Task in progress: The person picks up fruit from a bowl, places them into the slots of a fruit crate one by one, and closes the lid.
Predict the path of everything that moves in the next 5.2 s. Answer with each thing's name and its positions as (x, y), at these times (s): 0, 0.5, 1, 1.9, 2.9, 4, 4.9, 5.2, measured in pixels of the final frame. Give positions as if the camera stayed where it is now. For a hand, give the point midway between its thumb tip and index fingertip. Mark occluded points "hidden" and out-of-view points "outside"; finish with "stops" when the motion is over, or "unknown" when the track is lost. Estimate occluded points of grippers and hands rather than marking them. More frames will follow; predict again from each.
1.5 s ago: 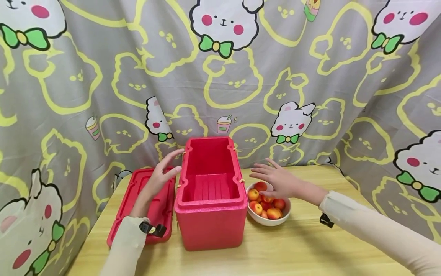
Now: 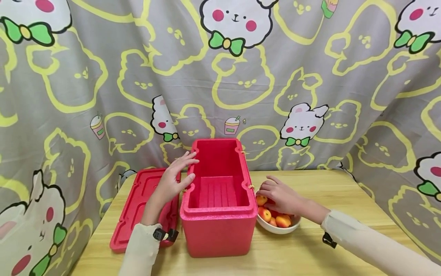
yellow-orange nectarine: (261, 200) (261, 200) (261, 199) (265, 182) (263, 142) (227, 157) (214, 168) (212, 171)
right hand: (261, 205) (261, 204) (260, 203) (266, 184) (266, 145) (227, 158) (214, 170) (212, 173)

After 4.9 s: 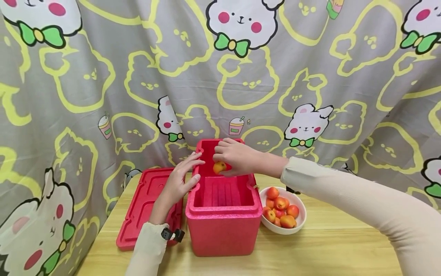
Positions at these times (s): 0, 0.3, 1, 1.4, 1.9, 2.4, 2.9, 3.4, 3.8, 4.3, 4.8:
yellow-orange nectarine: (220, 167) (217, 170) (232, 188) stops
right hand: (218, 170) (217, 173) (213, 177) (214, 177) (217, 174) (227, 166) (248, 155) (270, 171) (276, 185) (274, 195) (271, 198)

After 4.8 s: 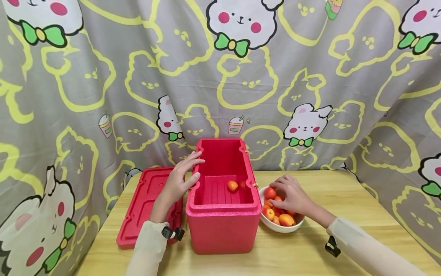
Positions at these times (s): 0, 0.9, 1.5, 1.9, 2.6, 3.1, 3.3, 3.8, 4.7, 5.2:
red nectarine: (270, 193) (266, 197) (268, 195) (270, 189) (274, 176) (279, 159) (280, 151) (270, 139) (251, 141) (234, 153)
right hand: (270, 197) (265, 200) (269, 198) (271, 191) (275, 178) (280, 162) (282, 154) (271, 141) (250, 144) (233, 157)

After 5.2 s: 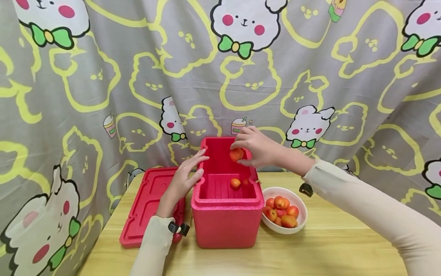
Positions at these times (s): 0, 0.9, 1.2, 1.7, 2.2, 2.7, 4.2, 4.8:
red nectarine: (236, 154) (224, 170) (222, 173) (221, 176) (238, 196) stops
right hand: (235, 158) (222, 174) (220, 178) (219, 182) (220, 179) (223, 176) (272, 185) (276, 195)

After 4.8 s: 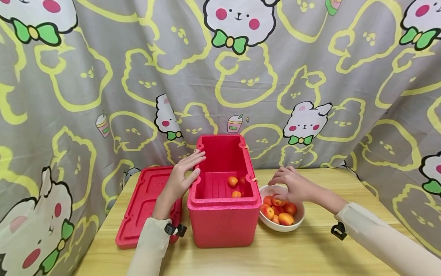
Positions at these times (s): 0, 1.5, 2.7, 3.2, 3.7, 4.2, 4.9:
red and yellow mottled nectarine: (278, 200) (278, 200) (275, 181) (273, 169) (271, 160) (265, 154) (250, 149)
right hand: (273, 193) (276, 203) (276, 185) (274, 172) (272, 163) (266, 157) (250, 153)

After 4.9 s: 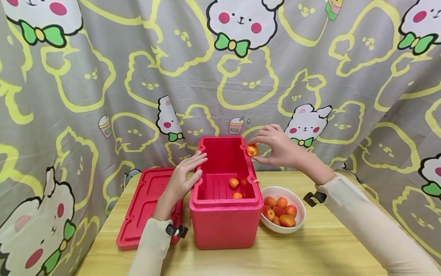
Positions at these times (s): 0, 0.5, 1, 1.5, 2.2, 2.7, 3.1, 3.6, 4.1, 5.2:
red and yellow mottled nectarine: (252, 150) (244, 151) (237, 156) (232, 159) (226, 166) (220, 173) (218, 174) (211, 195) stops
right hand: (252, 154) (244, 155) (236, 161) (230, 164) (224, 171) (219, 179) (217, 179) (218, 175) (222, 174) (256, 158)

